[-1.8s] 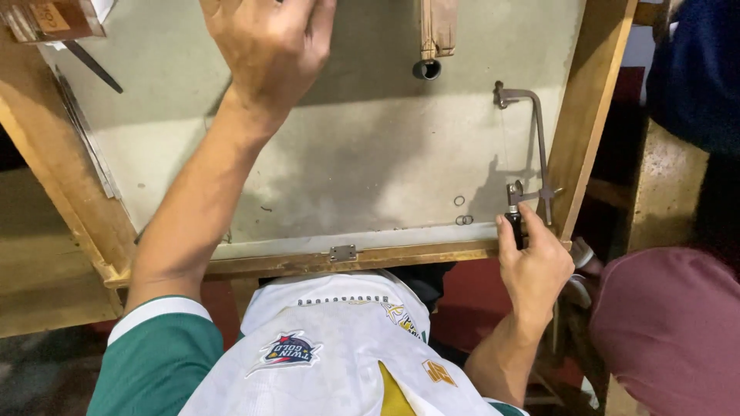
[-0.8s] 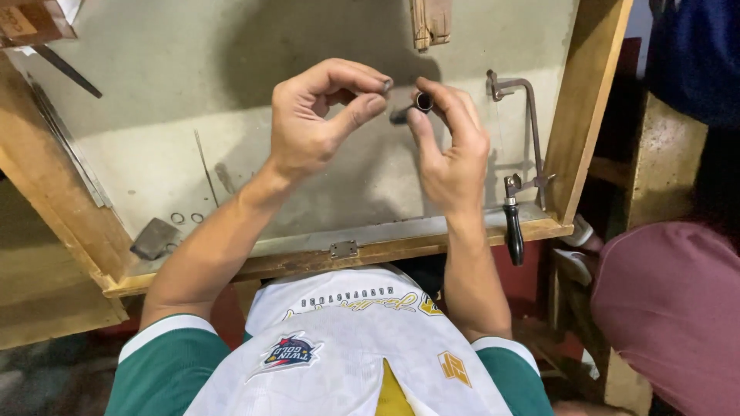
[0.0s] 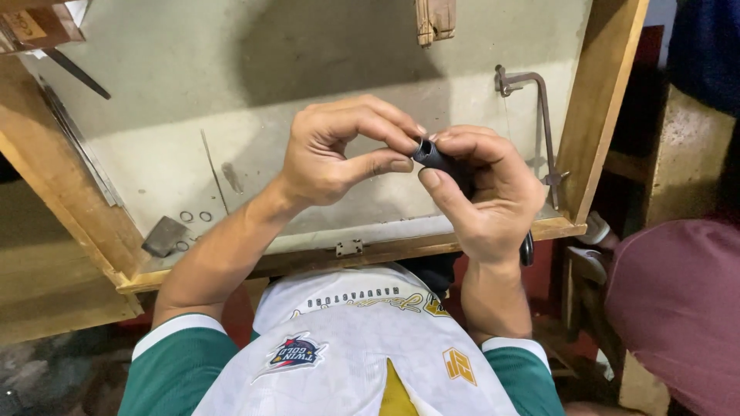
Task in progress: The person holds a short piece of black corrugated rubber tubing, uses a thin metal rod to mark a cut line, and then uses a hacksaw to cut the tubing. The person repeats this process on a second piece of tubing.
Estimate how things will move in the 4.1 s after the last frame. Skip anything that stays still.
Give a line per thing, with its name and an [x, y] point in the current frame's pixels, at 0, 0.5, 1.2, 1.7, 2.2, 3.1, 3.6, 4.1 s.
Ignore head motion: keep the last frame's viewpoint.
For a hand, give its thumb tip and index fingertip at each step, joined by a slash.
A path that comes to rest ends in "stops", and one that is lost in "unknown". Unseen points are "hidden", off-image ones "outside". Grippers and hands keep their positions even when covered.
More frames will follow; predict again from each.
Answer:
black corrugated tubing: [443, 165] [450, 171] [447, 175] [448, 189] [447, 196] [426, 186] [429, 177] [415, 193]
small metal ring: [421, 144] [420, 151] [416, 155] [416, 170] [415, 178] hidden hidden hidden
left hand: [413, 165]/[411, 151] [413, 170]/[412, 157] [414, 174]/[409, 161] [411, 184]/[410, 174] [407, 190]/[410, 182] [405, 192]/[402, 184] [401, 194]/[395, 180] [396, 203]/[390, 195]
right hand: [426, 171]/[448, 148] [426, 170]/[442, 152] [423, 171]/[439, 157] [421, 182]/[438, 169] [419, 195]/[438, 175] [437, 209]/[463, 127] unknown

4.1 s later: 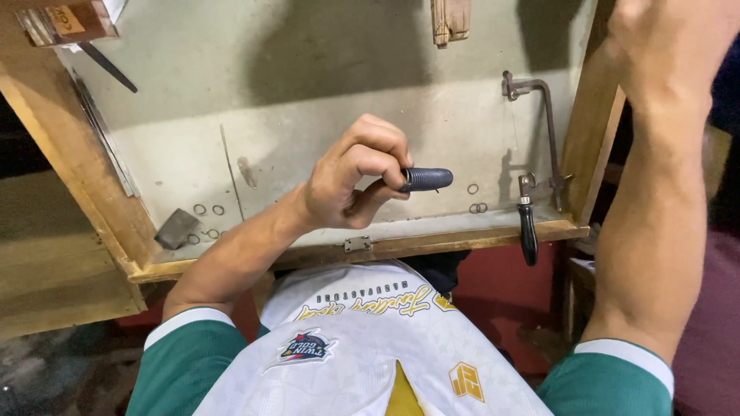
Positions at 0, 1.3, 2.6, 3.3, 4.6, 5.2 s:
black corrugated tubing: [425, 179] [435, 164] [446, 154] [442, 154] [443, 153] [434, 181]
thin metal rod (needle file): hidden [580, 280] [518, 272] [518, 274] [542, 263] [577, 260]
left hand: [408, 187]/[401, 180] [413, 167]/[410, 164] [416, 157]/[415, 157] [412, 158]/[412, 156] [416, 152]/[412, 150] [407, 164]/[407, 163]

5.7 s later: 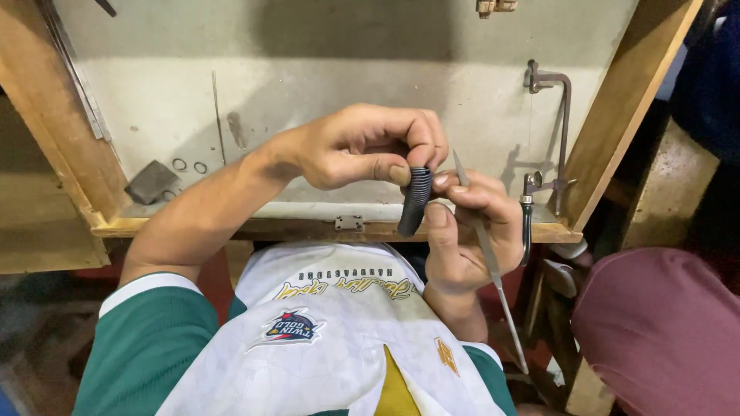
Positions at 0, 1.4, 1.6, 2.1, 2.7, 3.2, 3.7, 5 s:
black corrugated tubing: [414, 201] [429, 190] [426, 191] [451, 168] [467, 100] [461, 67] [471, 71] [463, 63]
thin metal rod (needle file): [490, 260] [501, 234] [502, 235] [518, 222] [530, 160] [528, 123] [560, 128] [618, 93]
left hand: [411, 170]/[420, 170] [436, 162]/[435, 164] [435, 160]/[437, 162] unknown
right hand: [436, 200]/[458, 194] [450, 180]/[470, 175] [450, 178]/[470, 173] [462, 160]/[495, 147] [481, 85]/[513, 82] [478, 41]/[510, 40] [540, 58]/[555, 44] [503, 26]/[518, 28]

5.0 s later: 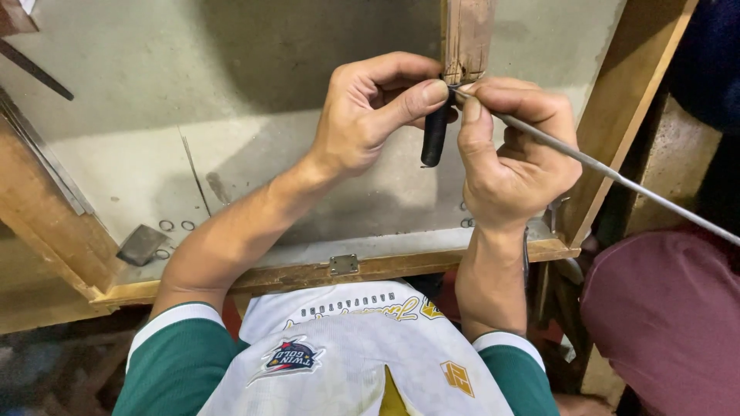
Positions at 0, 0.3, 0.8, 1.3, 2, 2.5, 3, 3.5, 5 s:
black corrugated tubing: [436, 125] [435, 124] [435, 125] [434, 128] [437, 128] [437, 127] [437, 128] [436, 127] [427, 152]
left hand: [438, 92]/[444, 78] [438, 93]/[444, 79] [438, 91]/[444, 79] [439, 92]/[444, 78] [437, 91]/[442, 79] [439, 90]/[444, 77] [439, 87]/[444, 76] [438, 88]/[445, 76] [423, 119]/[435, 105]

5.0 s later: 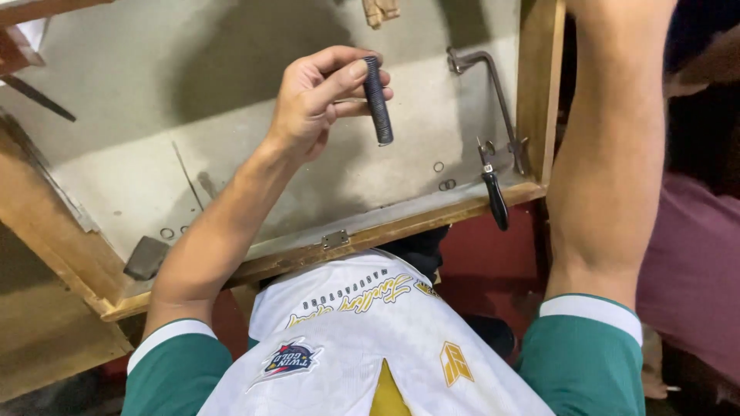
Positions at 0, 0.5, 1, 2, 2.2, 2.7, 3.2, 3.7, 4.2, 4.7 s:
jeweler's hacksaw with black handle: [505, 116] [536, 110] [535, 30] outside outside outside outside outside outside outside
black corrugated tubing: [377, 101] [391, 107] [379, 92] [370, 36] [375, 38] [374, 48] stops
left hand: [363, 68]/[374, 61] [372, 82]/[383, 67] [386, 105]/[375, 83] [365, 51]/[353, 32] [370, 49]/[360, 33] [364, 51]/[367, 32] [367, 56]/[368, 36] [362, 55]/[363, 42] [363, 49]/[363, 36] [362, 41]/[359, 25]

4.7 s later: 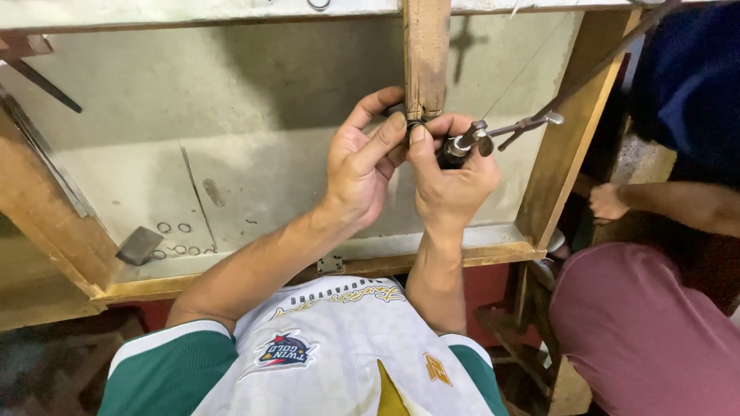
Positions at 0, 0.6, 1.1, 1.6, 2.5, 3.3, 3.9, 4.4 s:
jeweler's hacksaw with black handle: [604, 64] [614, 158] [486, 107] [498, 103] [437, 132] [432, 135] stops
right hand: [420, 122]/[432, 124] [464, 190]/[459, 142] [426, 177]/[405, 184] [429, 173]/[408, 188] [416, 210]/[422, 174] [414, 211]/[420, 177] [414, 209]/[423, 175] [411, 209]/[417, 172]

